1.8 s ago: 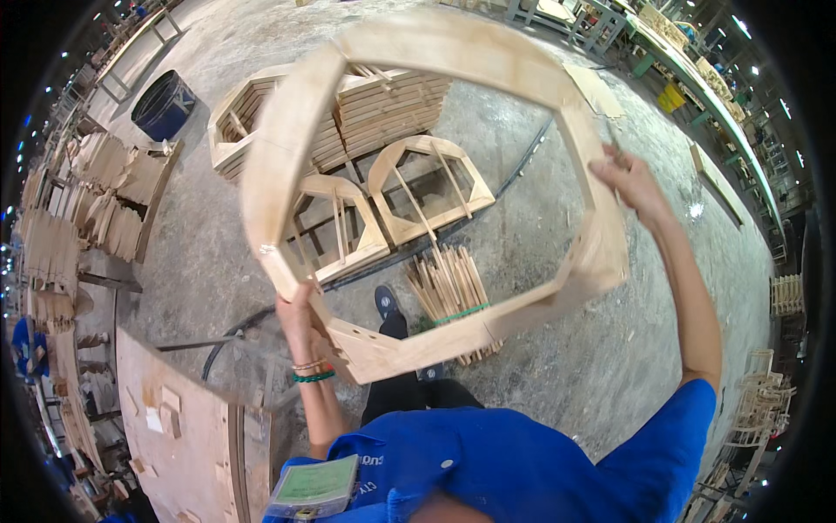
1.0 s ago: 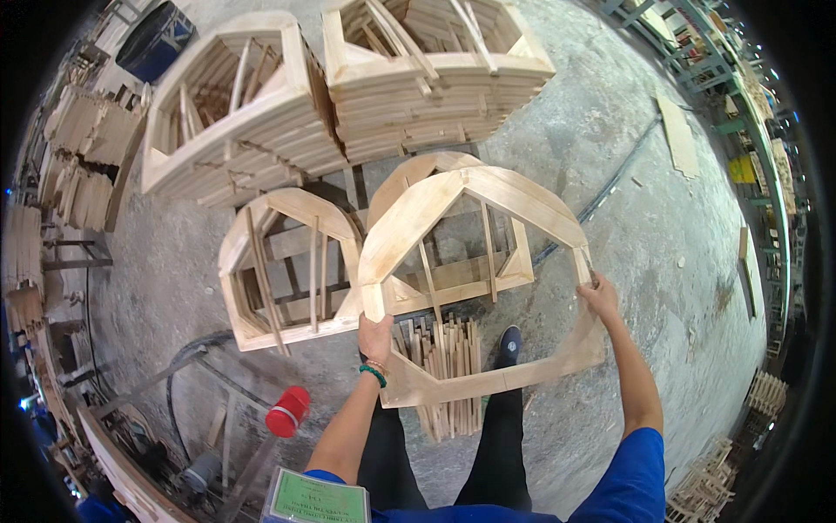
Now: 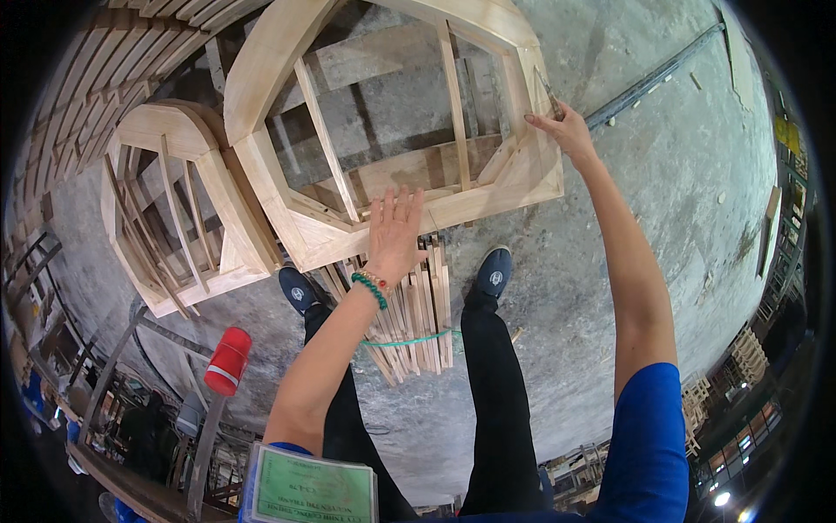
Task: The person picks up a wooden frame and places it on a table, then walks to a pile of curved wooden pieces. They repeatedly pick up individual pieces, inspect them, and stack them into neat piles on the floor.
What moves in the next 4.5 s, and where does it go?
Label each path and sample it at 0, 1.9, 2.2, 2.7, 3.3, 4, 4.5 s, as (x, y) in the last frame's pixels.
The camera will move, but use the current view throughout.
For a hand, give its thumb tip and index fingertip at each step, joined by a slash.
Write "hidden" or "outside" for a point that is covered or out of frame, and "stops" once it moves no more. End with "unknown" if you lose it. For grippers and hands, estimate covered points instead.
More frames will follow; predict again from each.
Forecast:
arched wooden frame: (398, 118) (349, 137) (358, 144) (335, 136) stops
thin metal knife: (549, 97) hidden hidden (445, 259) (425, 270) (357, 157) (357, 147)
thin wooden stick: hidden hidden hidden hidden (395, 298) (289, 279) (300, 238)
left hand: (419, 237)/(417, 189) (400, 221)/(397, 212) (398, 217)/(395, 199) (390, 343)/(388, 343) (400, 322)/(388, 300) (405, 306)/(390, 286) (328, 286)/(351, 262)
right hand: (526, 113)/(542, 103) (539, 115)/(546, 117) (544, 114)/(549, 114) (435, 272)/(445, 267) (415, 288)/(423, 284) (335, 206)/(336, 193) (376, 315)/(381, 298)

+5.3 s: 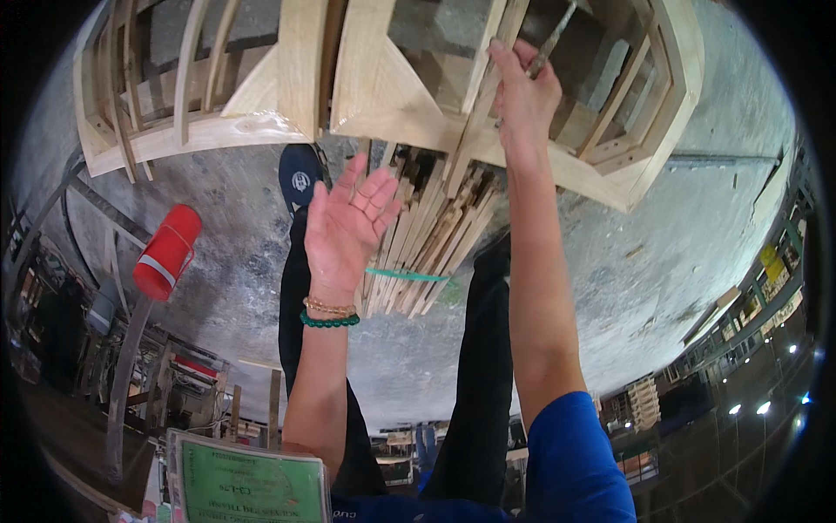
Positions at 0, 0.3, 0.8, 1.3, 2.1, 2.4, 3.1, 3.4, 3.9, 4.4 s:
thin metal knife: (549, 46) (510, 246) (485, 240) (548, 183) (646, 90) (649, 91) (618, 225) (644, 325) hidden hidden
thin wooden stick: (486, 92) (499, 41) (499, 41) (499, 41) (499, 41) (499, 41) (499, 41) (499, 41) (499, 41) hidden
thin wooden stick: hidden hidden (462, 246) (464, 230) (625, 101) (629, 90) (629, 93) (629, 93) hidden hidden
left hand: (313, 182)/(364, 157) (318, 192)/(350, 178) (446, 261)/(446, 235) (479, 251)/(481, 229) (468, 236)/(468, 204) (469, 236)/(474, 229) (406, 213)/(402, 196) (272, 376)/(280, 368) (232, 453)/(243, 445) (283, 491)/(291, 490)
right hand: (503, 47)/(509, 47) (506, 225)/(500, 226) (474, 240)/(481, 238) (468, 298)/(479, 269) (628, 81)/(621, 89) (628, 81)/(620, 88) (597, 229)/(600, 235) (629, 327)/(644, 307) (299, 418)/(401, 379) unknown

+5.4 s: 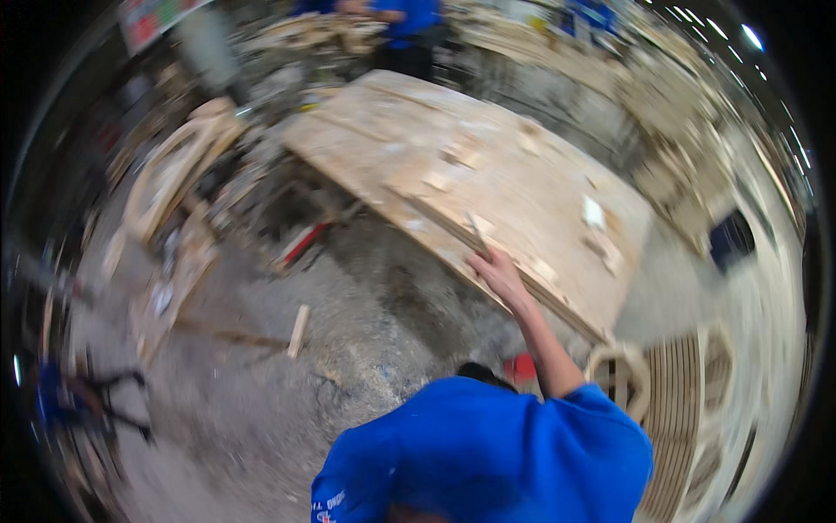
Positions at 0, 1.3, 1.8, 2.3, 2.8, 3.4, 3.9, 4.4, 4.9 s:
thin metal knife: (478, 235) (591, 175) (334, 125) (341, 125) (322, 114) (298, 146) (315, 154) (309, 135) (550, 266)
small white cloth: (593, 212) (573, 182) (330, 143) (339, 139) (319, 135) stops
small white cloth: hidden hidden hidden hidden hidden (168, 172) (155, 156) (292, 158) (527, 249)
left hand: (333, 443)/(336, 444) (330, 338)/(333, 341) (294, 286)/(300, 290) (170, 193)/(173, 192) (157, 180)/(161, 180) (168, 174)/(165, 169) (148, 154)/(147, 157) (282, 151)/(286, 157) (371, 175)/(368, 185)
right hand: (467, 256)/(470, 260) (576, 189)/(581, 194) (335, 139)/(343, 139) (339, 139)/(347, 138) (323, 119)/(320, 133) (300, 152)/(301, 164) (315, 165)/(316, 174) (300, 158)/(307, 161) (524, 248)/(529, 256)

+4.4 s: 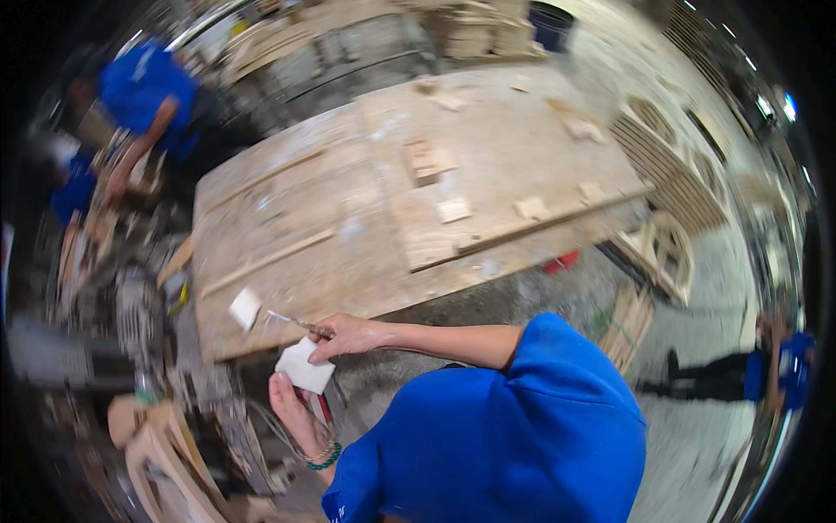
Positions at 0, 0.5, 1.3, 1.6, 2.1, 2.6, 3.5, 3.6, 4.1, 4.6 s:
thin metal knife: (298, 323) (614, 190) (636, 186) (600, 165) (569, 162) (575, 162) (574, 154) stops
small white cloth: (306, 365) (588, 194) (614, 176) stops
left hand: (279, 372)/(290, 370) (437, 279)/(441, 289) (509, 205)/(511, 211) (518, 191)/(520, 195) (497, 185)/(499, 189) (491, 173)/(492, 178) (694, 297)/(697, 269) (700, 329)/(711, 297) (715, 308)/(724, 282) (713, 263)/(715, 243)
right hand: (319, 354)/(315, 344) (586, 196)/(584, 196) (633, 195)/(626, 193) (597, 171)/(594, 166) (568, 156)/(565, 157) (568, 156)/(564, 163) (693, 301)/(676, 279) (689, 305)/(670, 283) (700, 290)/(685, 274) (694, 249)/(680, 244)

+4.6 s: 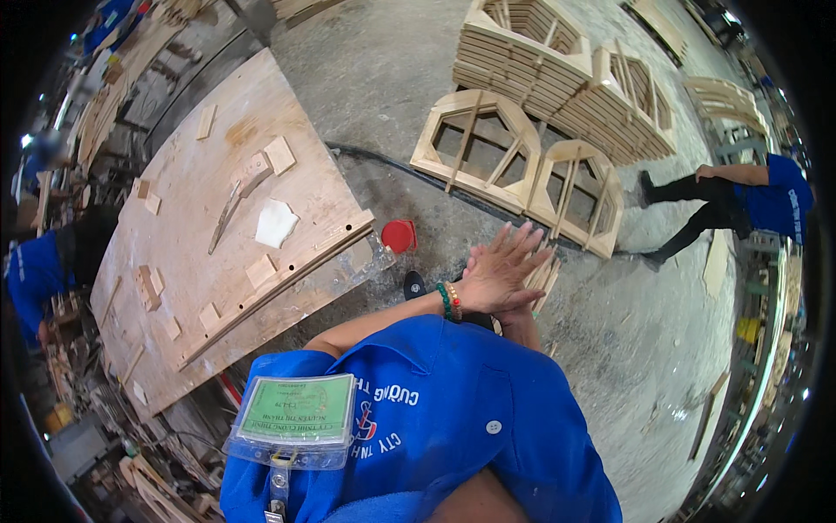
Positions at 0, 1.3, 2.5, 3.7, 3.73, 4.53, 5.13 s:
left hand: (539, 291)/(551, 248) (334, 96)/(343, 97) outside (199, 24)/(182, 33) (198, 25)/(180, 33) (187, 24)/(184, 23) (178, 22)/(173, 21)
right hand: (507, 258)/(481, 245) (480, 106)/(477, 114) (441, 5)/(434, 12) outside outside outside/(205, 3) outside/(190, 1)

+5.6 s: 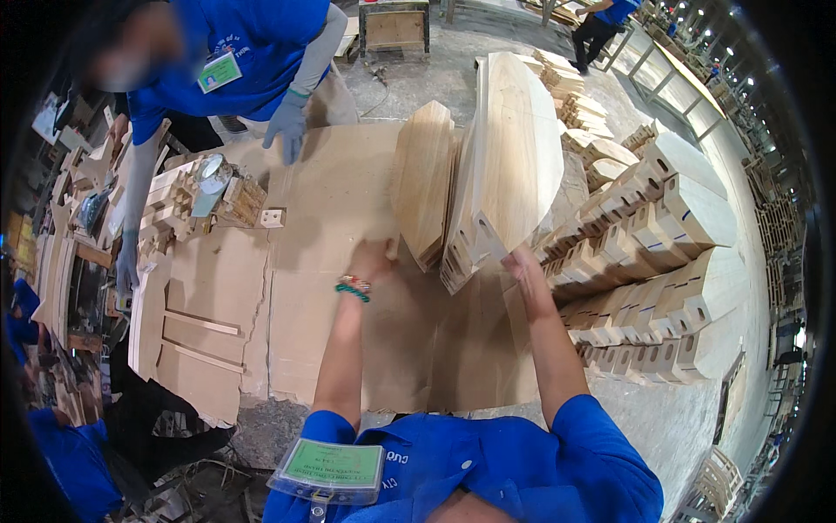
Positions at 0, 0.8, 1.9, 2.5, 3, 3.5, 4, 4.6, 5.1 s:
stack of curved wooden pieces: (464, 255) (493, 257) (493, 257) (497, 205) (498, 233) stops
bundle of curved wooden pieces: (512, 157) (527, 161) (503, 345) (489, 333) (504, 333) (497, 359) (496, 345) (501, 350) (501, 350)
left hand: (399, 267)/(391, 236) (504, 145)/(513, 151) (490, 360)/(487, 338) (505, 236)/(462, 177) (529, 395)/(491, 365) (488, 379)/(478, 354) (468, 366)/(479, 353) (440, 410)/(445, 415) (462, 444)/(454, 448)
right hand: (512, 211)/(496, 215) (583, 157)/(538, 143) (541, 351)/(514, 335) (536, 384)/(527, 365) (537, 386)/(528, 363) (536, 380)/(526, 346) (532, 363)/(499, 346) (520, 410)/(508, 410) (534, 509)/(531, 509)

